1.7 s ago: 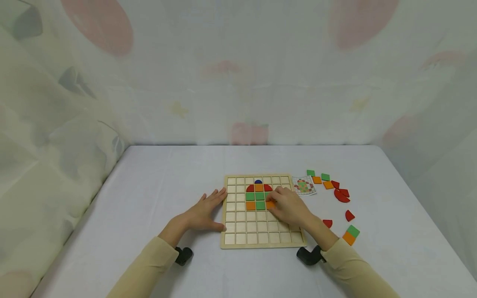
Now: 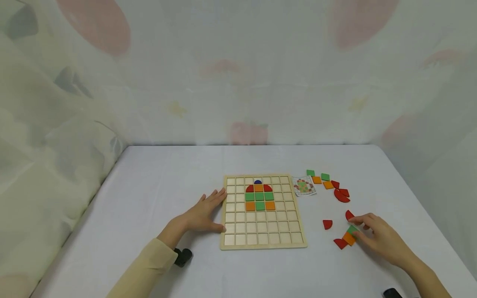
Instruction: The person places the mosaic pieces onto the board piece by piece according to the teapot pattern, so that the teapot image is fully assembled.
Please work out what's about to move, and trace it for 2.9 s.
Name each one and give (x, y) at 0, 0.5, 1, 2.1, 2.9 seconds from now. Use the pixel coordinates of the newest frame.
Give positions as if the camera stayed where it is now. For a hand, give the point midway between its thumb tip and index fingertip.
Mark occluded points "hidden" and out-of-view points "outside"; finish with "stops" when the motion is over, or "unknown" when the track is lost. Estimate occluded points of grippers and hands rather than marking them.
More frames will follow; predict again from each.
green square tile: (353, 230) (354, 231) (355, 227) (336, 218) (284, 211)
right hand: (348, 231) (351, 234) (351, 230) (331, 222) (280, 215)

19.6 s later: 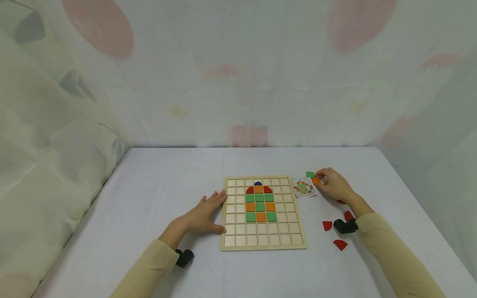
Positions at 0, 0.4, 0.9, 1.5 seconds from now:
orange square tile: (317, 180) (318, 181) (318, 180) (301, 189)
right hand: (312, 182) (314, 183) (314, 182) (296, 190)

